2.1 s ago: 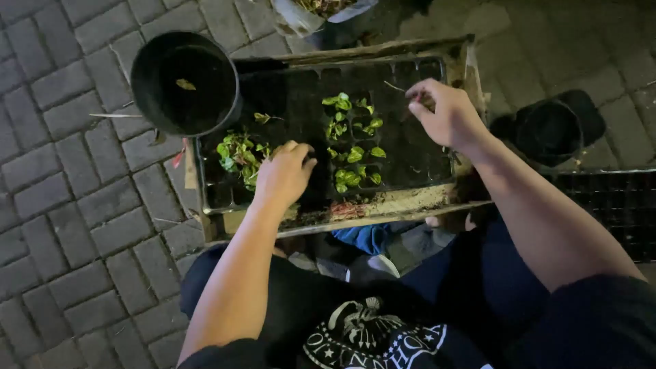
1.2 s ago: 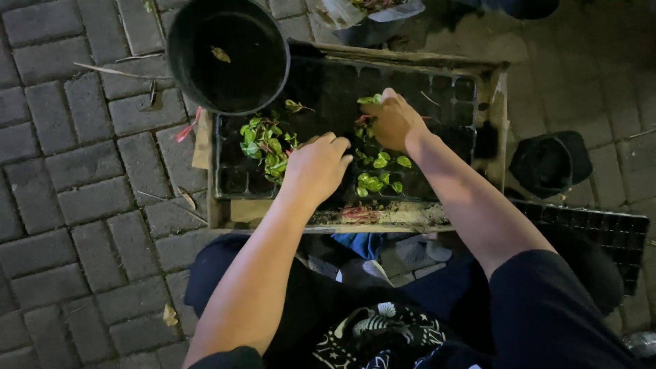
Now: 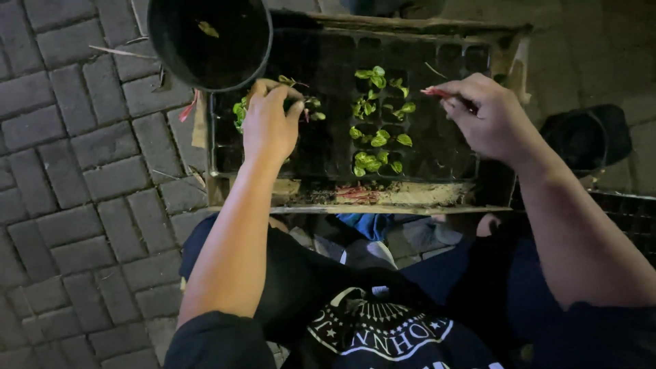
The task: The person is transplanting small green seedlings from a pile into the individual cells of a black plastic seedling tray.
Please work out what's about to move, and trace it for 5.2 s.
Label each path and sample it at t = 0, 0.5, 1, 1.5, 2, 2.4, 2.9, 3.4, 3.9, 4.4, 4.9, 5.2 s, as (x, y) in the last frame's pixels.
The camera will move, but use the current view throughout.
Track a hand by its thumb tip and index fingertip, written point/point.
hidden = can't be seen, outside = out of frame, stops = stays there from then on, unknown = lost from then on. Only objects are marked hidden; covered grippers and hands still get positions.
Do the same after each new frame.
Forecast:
thin pink stick: (439, 93) (414, 114) (418, 117) (433, 102) (443, 88) (431, 98) (429, 103) (429, 126) (434, 128) stops
green seedling with red stem: (312, 107) (366, 120) (385, 125) (413, 115) hidden hidden hidden hidden hidden hidden hidden hidden
left hand: (299, 107)/(298, 104) (353, 113)/(354, 106) (371, 131)/(368, 125) (359, 135)/(358, 124) (326, 149)/(328, 124) (317, 136)/(315, 132) (303, 117)/(299, 97) (347, 98)/(348, 78) (349, 94)/(345, 86) (348, 101)/(345, 84) (342, 98)/(339, 91) (327, 81)/(323, 75)
right hand: (444, 100)/(435, 88) (389, 124)/(390, 99) (388, 126)/(394, 113) (415, 109)/(414, 110) (438, 97)/(442, 87) (425, 108)/(432, 102) (425, 110)/(426, 100) (421, 129)/(419, 118) (429, 129)/(425, 117) (433, 130)/(427, 115) stops

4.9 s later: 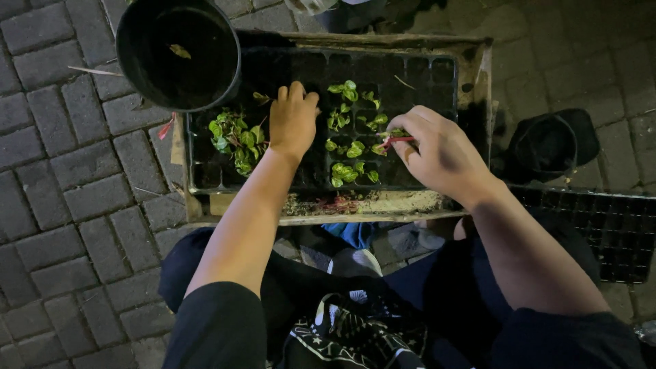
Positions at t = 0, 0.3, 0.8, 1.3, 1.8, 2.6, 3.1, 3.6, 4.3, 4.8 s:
thin pink stick: (401, 139) (402, 138) (400, 138) (401, 139) (404, 141) (403, 141) (402, 132) (332, 89) stops
left hand: (316, 110)/(313, 103) (299, 95)/(296, 89) (325, 103)/(323, 91) (318, 113)/(312, 103) (315, 110)/(309, 100) (321, 109)/(313, 98) (292, 134)/(289, 130) (278, 137)/(267, 133) (273, 138)/(266, 129) (271, 137)/(265, 129)
right hand: (397, 141)/(391, 127) (399, 141)/(393, 127) (394, 139)/(390, 124) (398, 136)/(391, 123) (400, 139)/(392, 125) (396, 138)/(392, 127) (385, 130)/(382, 124) (308, 99)/(314, 92) (311, 93)/(315, 89) (310, 94)/(311, 93)

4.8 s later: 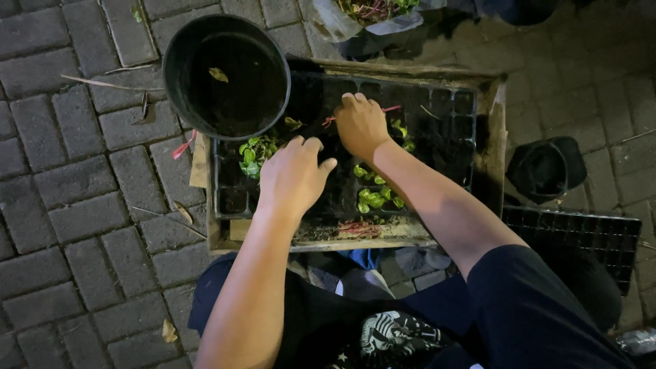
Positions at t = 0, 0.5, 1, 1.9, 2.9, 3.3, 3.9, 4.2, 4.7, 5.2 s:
thin pink stick: (363, 114) (362, 116) (363, 118) (360, 118) (386, 136) (360, 137) (360, 100) (358, 107) (360, 130) (392, 122)
left hand: (329, 164)/(315, 154) (329, 164)/(312, 153) (329, 165)/(313, 153) (333, 168)/(318, 153) (328, 166)/(316, 161) (329, 170)/(314, 164) (329, 173)/(315, 157) (329, 173)/(314, 155) (321, 163)/(308, 146) (345, 165)/(341, 140)
right hand: (343, 118)/(343, 116) (344, 118)/(347, 120) (344, 119)/(346, 117) (341, 120)/(343, 119) (343, 142)/(344, 132) (339, 145)/(331, 136) (348, 103)/(340, 97) (340, 114)/(339, 112) (343, 136)/(343, 132) (394, 118)/(383, 105)

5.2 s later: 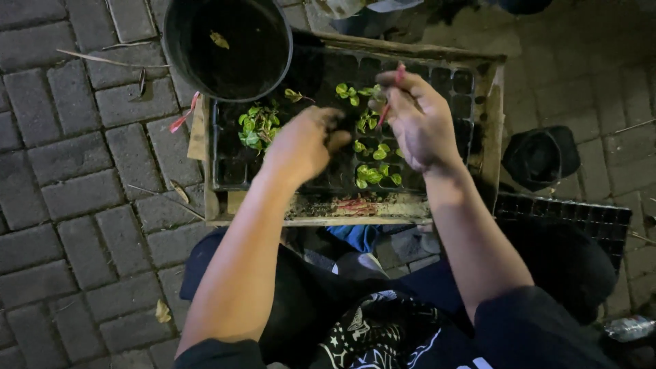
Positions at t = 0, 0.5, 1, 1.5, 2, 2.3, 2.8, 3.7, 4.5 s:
thin pink stick: (391, 96) (380, 97) (370, 101) (356, 102) (460, 139) (465, 150) (463, 153) (352, 111) (435, 106)
left hand: (344, 141)/(340, 117) (349, 131)/(351, 118) (312, 132)/(307, 119) (307, 136)/(305, 125) (347, 138)/(337, 130) (351, 140)/(345, 123) (353, 142)/(347, 129) (326, 147)/(334, 134) (346, 149)/(338, 133)
right hand: (393, 92)/(382, 79) (372, 94)/(373, 87) (352, 113)/(364, 109) (344, 106)/(350, 113) (441, 143)/(449, 140) (449, 150)/(452, 147) (445, 154)/(448, 146) (346, 119)/(355, 114) (415, 114)/(422, 112)

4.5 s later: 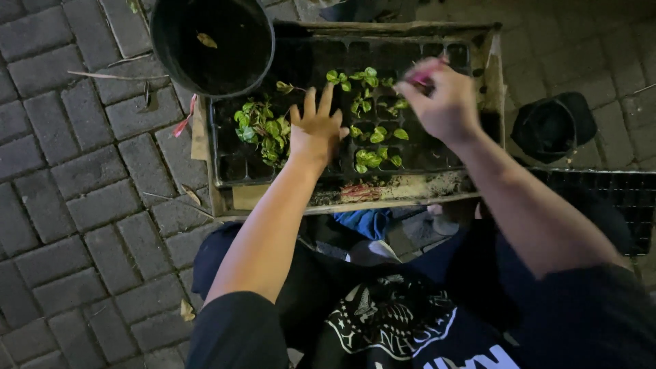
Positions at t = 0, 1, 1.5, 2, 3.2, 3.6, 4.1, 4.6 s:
thin pink stick: (420, 74) (467, 109) (464, 111) (459, 115) (456, 116) (453, 117) (450, 128) (434, 125)
left hand: (344, 132)/(335, 118) (304, 103)/(312, 81) (299, 116)/(289, 108) (303, 100)/(300, 97) (313, 115)/(306, 113) (288, 108)/(284, 96) (299, 133)/(296, 129) (310, 103)/(307, 100)
right hand: (402, 85)/(408, 82) (454, 113)/(459, 107) (450, 113)/(452, 107) (444, 117)/(445, 109) (439, 114)/(439, 115) (440, 118)/(439, 122) (438, 127)/(436, 131) (427, 133)/(427, 127)

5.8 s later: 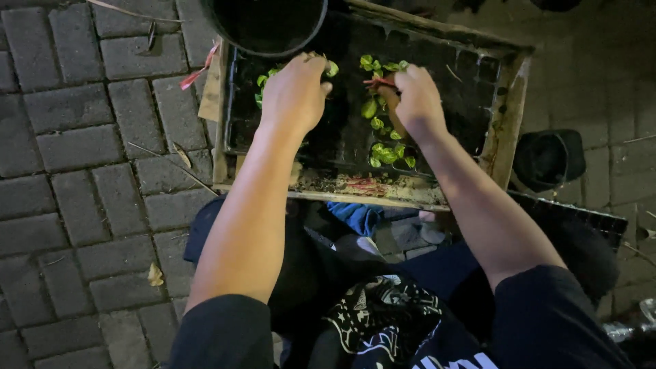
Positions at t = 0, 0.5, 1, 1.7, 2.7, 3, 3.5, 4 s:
thin pink stick: (381, 81) (379, 96) (376, 94) (360, 86) (368, 94) (369, 90) (376, 82) (435, 132)
green seedling with oval leaf: (370, 106) (366, 113) (365, 113) hidden (370, 118) stops
left hand: (323, 89)/(325, 68) (328, 97)/(315, 77) (332, 118)/(335, 114) (371, 137)/(348, 128) (356, 137)/(352, 124) (360, 138)/(357, 121) (349, 132)/(351, 124) (327, 103)/(319, 98)
right hand: (383, 92)/(389, 87) (368, 102)/(373, 96) (362, 100)/(374, 97) (356, 94)/(359, 88) (369, 99)/(366, 95) (369, 98)/(367, 92) (380, 86)/(371, 82) (429, 141)/(428, 128)

